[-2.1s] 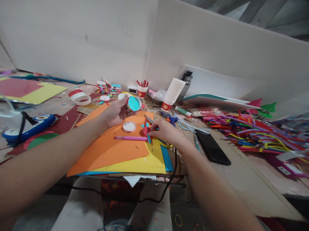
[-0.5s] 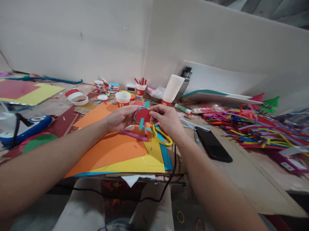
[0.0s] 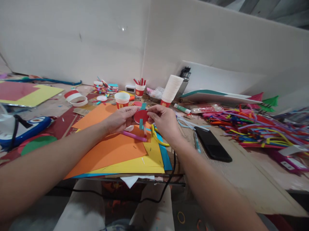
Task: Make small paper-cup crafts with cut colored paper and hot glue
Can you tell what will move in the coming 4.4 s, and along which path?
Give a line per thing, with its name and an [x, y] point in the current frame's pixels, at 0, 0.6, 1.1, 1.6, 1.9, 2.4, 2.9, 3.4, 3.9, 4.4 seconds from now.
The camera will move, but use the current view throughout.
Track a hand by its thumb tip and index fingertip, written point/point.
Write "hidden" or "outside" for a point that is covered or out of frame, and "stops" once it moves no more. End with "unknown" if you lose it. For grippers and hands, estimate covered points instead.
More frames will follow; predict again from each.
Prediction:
red paper disc with teal tabs: [141, 117] [144, 115] [144, 114] [142, 115] [142, 114] [142, 114] [144, 117] [141, 115] [126, 102] [121, 101]
white paper cup bottom: [128, 128] [128, 128] [128, 128] [128, 128] [128, 128] [128, 128] [128, 128] [128, 128] [128, 128] [125, 123]
left hand: [139, 109]/[144, 111] [144, 109]/[150, 112] [144, 109]/[149, 111] [143, 109]/[148, 111] [144, 116]/[148, 109] [144, 115]/[147, 113] [146, 116]/[149, 115] [144, 115]/[146, 112] [127, 101]/[129, 98] [124, 100]/[125, 97]
right hand: [148, 113]/[146, 113] [150, 112]/[148, 111] [150, 112]/[148, 112] [149, 112]/[147, 112] [148, 112]/[152, 108] [145, 114]/[146, 111] [147, 106]/[146, 106] [143, 115]/[144, 112] [146, 114]/[146, 111] [125, 129]/[126, 121]

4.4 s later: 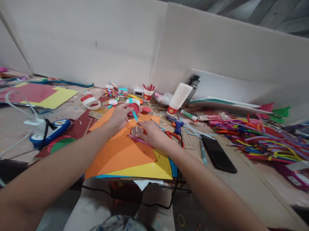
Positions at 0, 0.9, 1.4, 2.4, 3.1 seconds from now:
red paper disc with teal tabs: [133, 109] [141, 115] [144, 109] [148, 109] [144, 120]
white paper cup bottom: [137, 131] [148, 115] [149, 113] [151, 115] [144, 114]
left hand: [136, 108]/[137, 105] [142, 108]/[146, 108] [146, 109]/[150, 110] [148, 113]/[152, 106] [140, 107]/[149, 112]
right hand: [136, 135]/[136, 126] [150, 124]/[153, 105] [151, 123]/[151, 104] [149, 122]/[152, 108] [157, 113]/[154, 112]

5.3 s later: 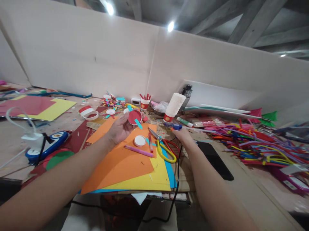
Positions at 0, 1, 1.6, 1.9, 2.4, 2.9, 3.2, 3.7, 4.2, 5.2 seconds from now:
blue hot glue gun: [175, 127] [158, 121] [157, 121] [157, 122] [157, 121] [159, 121] [159, 121] [159, 121] [158, 122] [156, 123]
left hand: [130, 112]/[138, 110] [128, 111]/[137, 113] [129, 110]/[136, 114] [132, 113]/[137, 113] [134, 115]/[137, 116] [134, 114]/[135, 116] [133, 113]/[134, 113] [133, 113]/[133, 112] [130, 111]/[131, 111] [129, 110]/[141, 117]
right hand: [173, 130]/[173, 131] [154, 129]/[153, 123] [153, 130]/[152, 124] [153, 131]/[151, 125] [153, 130]/[153, 123] [155, 129]/[154, 122] [155, 129]/[154, 121] [155, 130]/[154, 120] [154, 131]/[154, 121] [152, 130]/[151, 126]

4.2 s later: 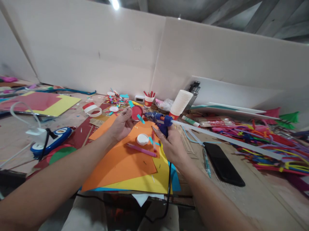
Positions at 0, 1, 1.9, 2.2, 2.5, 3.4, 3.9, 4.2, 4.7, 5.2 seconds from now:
red paper disc with teal tabs: [137, 113] [140, 120] [137, 116] [136, 115] [132, 112] [135, 113] [143, 120] stops
white paper cup bottom: [142, 139] [142, 139] [142, 139] [142, 139] [142, 139] [141, 140] [151, 123] [150, 125] stops
blue hot glue gun: [162, 121] [160, 121] [154, 126] [155, 126] [172, 118] [177, 133] stops
left hand: [133, 108]/[134, 108] [132, 108]/[144, 114] [128, 105]/[138, 110] [127, 104]/[138, 109] [123, 103]/[133, 109] [131, 106]/[134, 110] [141, 117]/[143, 112] [144, 123]/[147, 116] [144, 125]/[149, 117] [144, 126]/[148, 119]
right hand: [157, 130]/[158, 119] [156, 129]/[154, 125] [152, 135]/[149, 130] [152, 135]/[149, 128] [168, 123]/[165, 124] [138, 143]/[142, 139] [150, 129]/[155, 115] [148, 131]/[153, 117] [148, 132]/[150, 117] [148, 132]/[149, 117]

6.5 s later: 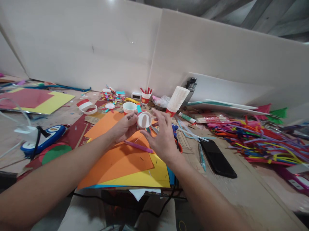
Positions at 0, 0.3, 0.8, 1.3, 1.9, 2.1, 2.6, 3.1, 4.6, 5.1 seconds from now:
red paper disc with teal tabs: [141, 112] [142, 120] [142, 123] [145, 126] [144, 127] [145, 128] [141, 125] [140, 112] [145, 119] [146, 119]
white paper cup bottom: [144, 120] [139, 113] [140, 116] [142, 119] [143, 119] [143, 119] [141, 117] [142, 120] [144, 125] [145, 125]
left hand: [138, 115]/[144, 114] [132, 105]/[140, 110] [135, 108]/[141, 111] [137, 110]/[144, 113] [138, 112]/[142, 112] [138, 111]/[144, 113] [133, 107]/[145, 111] [136, 116]/[144, 112] [150, 126]/[150, 124] [149, 125]/[149, 123]
right hand: [143, 129]/[151, 109] [152, 122]/[153, 111] [145, 127]/[142, 119] [150, 123]/[145, 124] [150, 124]/[146, 125] [150, 124]/[146, 125] [151, 122]/[148, 119] [150, 125]/[147, 125] [148, 125]/[148, 120] [148, 124]/[149, 123]

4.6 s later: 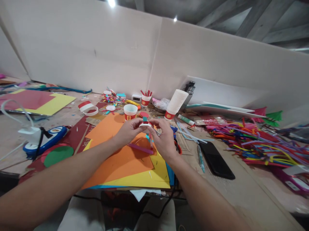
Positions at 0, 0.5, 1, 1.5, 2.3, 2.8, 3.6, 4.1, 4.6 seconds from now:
left hand: [151, 127]/[150, 125] [150, 126]/[150, 125] [148, 125]/[148, 124] [149, 125]/[147, 124] [150, 126]/[148, 124] [148, 124]/[148, 121] [146, 122]/[152, 120] [148, 132]/[150, 114] [149, 133]/[149, 116]

